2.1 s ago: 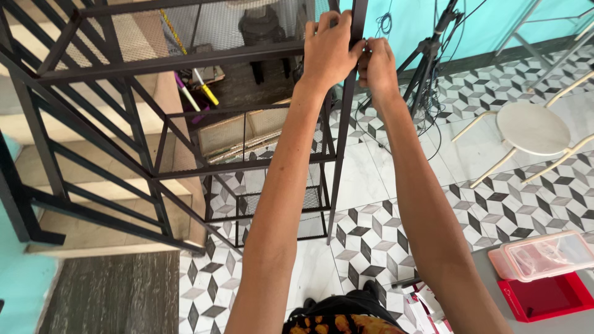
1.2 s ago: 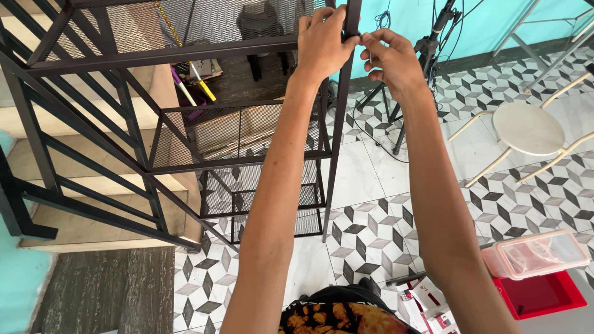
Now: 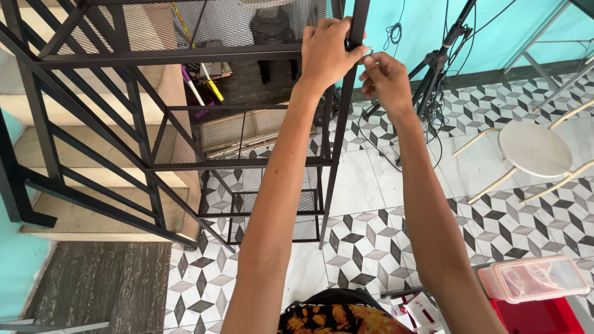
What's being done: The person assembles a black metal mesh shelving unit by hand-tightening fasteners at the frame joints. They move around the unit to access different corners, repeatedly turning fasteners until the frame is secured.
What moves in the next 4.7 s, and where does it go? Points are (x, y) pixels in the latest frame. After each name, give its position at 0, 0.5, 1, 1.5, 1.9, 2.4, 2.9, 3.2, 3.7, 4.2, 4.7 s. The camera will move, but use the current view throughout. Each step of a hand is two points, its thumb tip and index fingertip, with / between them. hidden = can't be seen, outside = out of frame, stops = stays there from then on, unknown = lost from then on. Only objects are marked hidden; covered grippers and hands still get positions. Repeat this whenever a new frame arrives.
silver L-shaped hex key: (371, 53) (375, 39) (378, 24) (372, 48) (372, 57) (372, 52) (379, 23) (376, 45) (374, 57) (373, 48) (382, 23)
left hand: (366, 48)/(360, 37) (365, 48)/(359, 36) (364, 52)/(352, 22) (362, 50)/(354, 21) (361, 52)/(364, 33) (366, 45)/(362, 37) (361, 40)/(359, 40) (362, 39)/(361, 34) (361, 53)/(362, 34) (357, 46)/(364, 33) (359, 45)/(366, 31)
right hand: (365, 57)/(360, 65) (383, 37)/(364, 52) (374, 29)/(375, 21) (379, 52)/(371, 55) (371, 70)/(365, 70) (381, 51)/(371, 55) (379, 26)/(376, 18) (380, 39)/(378, 36) (376, 70)/(379, 60) (371, 55)/(367, 47) (375, 27)/(376, 24)

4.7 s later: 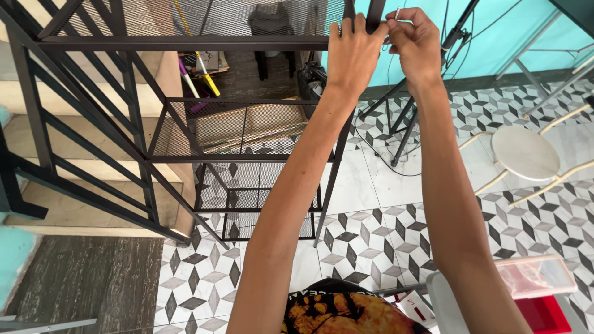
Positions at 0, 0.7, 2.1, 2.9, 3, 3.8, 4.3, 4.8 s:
silver L-shaped hex key: (395, 19) (390, 45) (386, 109) hidden hidden hidden (350, 238) (380, 276)
left hand: (371, 40)/(378, 26) (372, 44)/(381, 26) (368, 132)/(368, 127) (356, 214)/(354, 214) (358, 221)/(355, 223) (343, 230)/(344, 232) (326, 241)/(333, 248) (362, 265)/(368, 266)
right hand: (388, 23)/(389, 19) (392, 46)/(392, 43) (383, 112)/(378, 107) (357, 197)/(353, 201) (359, 202)/(356, 207) (345, 214)/(343, 219) (348, 230)/(348, 238) (370, 272)/(366, 278)

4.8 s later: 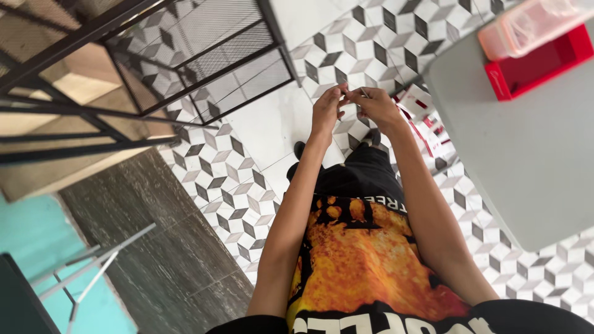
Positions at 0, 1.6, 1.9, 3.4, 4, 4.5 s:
silver L-shaped hex key: (362, 93) (474, 85) hidden hidden hidden hidden
left hand: (338, 89)/(347, 87) (461, 56)/(463, 57) outside outside outside outside
right hand: (349, 94)/(347, 102) (483, 84)/(468, 86) outside outside unknown

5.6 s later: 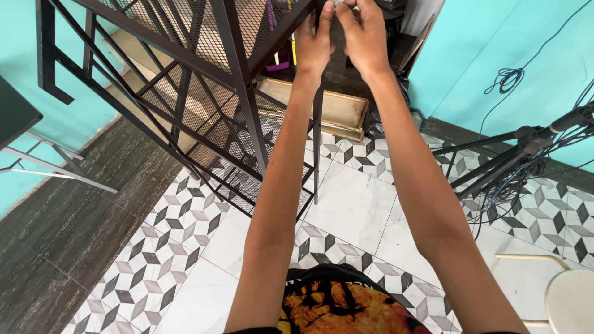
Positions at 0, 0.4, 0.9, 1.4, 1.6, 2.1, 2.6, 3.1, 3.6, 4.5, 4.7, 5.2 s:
silver L-shaped hex key: (339, 4) (338, 3) (338, 3) (338, 11) (338, 8) (344, 10) (350, 11) (355, 12) (361, 13) (347, 10) (348, 8) (348, 5)
left hand: (328, 7)/(328, 8) (327, 7)/(330, 11) (330, 7)/(326, 5) (330, 6)/(333, 13) (330, 7)/(333, 14) (334, 2)/(334, 21) (330, 6)/(334, 22) (329, 7)/(329, 10) (329, 4)/(329, 10) (328, 5)/(322, 7) (329, 4)/(318, 3) (324, 5)/(315, 15)
right hand: (341, 5)/(340, 14) (341, 5)/(341, 16) (339, 5)/(341, 6) (342, 3)/(343, 9) (346, 3)/(346, 21) outside/(361, 17) (356, 3)/(354, 17) (349, 7)/(350, 7) (355, 5)/(357, 17) (363, 4)/(350, 15) (358, 11)/(353, 19) (366, 7)/(356, 20)

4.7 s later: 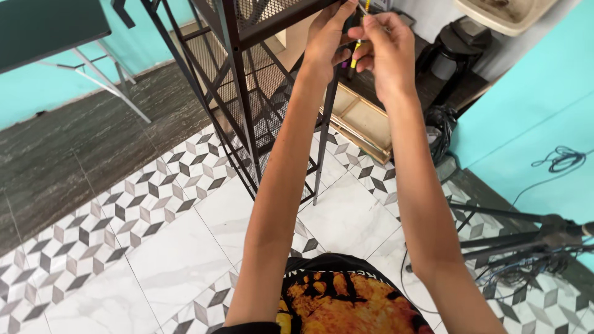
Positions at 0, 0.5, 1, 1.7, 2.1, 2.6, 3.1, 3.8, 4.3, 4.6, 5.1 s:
silver L-shaped hex key: (363, 10) (368, 8) (368, 8) (366, 8) (382, 11) (370, 9) (375, 12) (368, 7) (371, 5) (391, 5) (373, 12)
left hand: (351, 2)/outside (351, 3)/(345, 12) outside/(345, 9) outside/(357, 7) outside/(359, 3) outside/(361, 4) outside/(360, 3) outside/(359, 0) outside outside outside
right hand: (371, 16)/(367, 24) (383, 15)/(374, 27) (379, 9)/(380, 24) (369, 10)/(373, 26) (374, 13)/(382, 15) (373, 20)/(364, 19) (372, 25)/(368, 26) (373, 7)/(375, 24) (372, 8)/(379, 23) (378, 4)/(386, 12) (384, 25)/(375, 15)

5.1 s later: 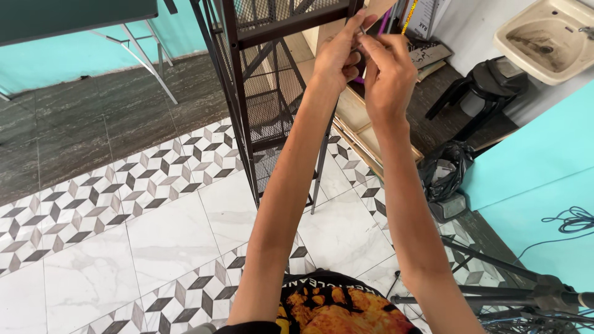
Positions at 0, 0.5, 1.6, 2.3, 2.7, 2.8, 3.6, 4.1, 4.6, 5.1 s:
silver L-shaped hex key: (361, 33) hidden hidden (249, 168) (135, 326) outside outside outside (299, 274) (364, 202)
left hand: (358, 16)/(372, 20) (355, 19)/(372, 24) (358, 37)/(372, 51) (242, 173)/(249, 171) (139, 330)/(147, 321) outside outside outside (304, 270)/(302, 268) (355, 209)/(352, 209)
right hand: (370, 47)/(363, 37) (393, 46)/(375, 60) (382, 64)/(367, 71) (248, 172)/(263, 176) (128, 331)/(149, 320) outside outside outside (314, 261)/(312, 265) (365, 204)/(358, 210)

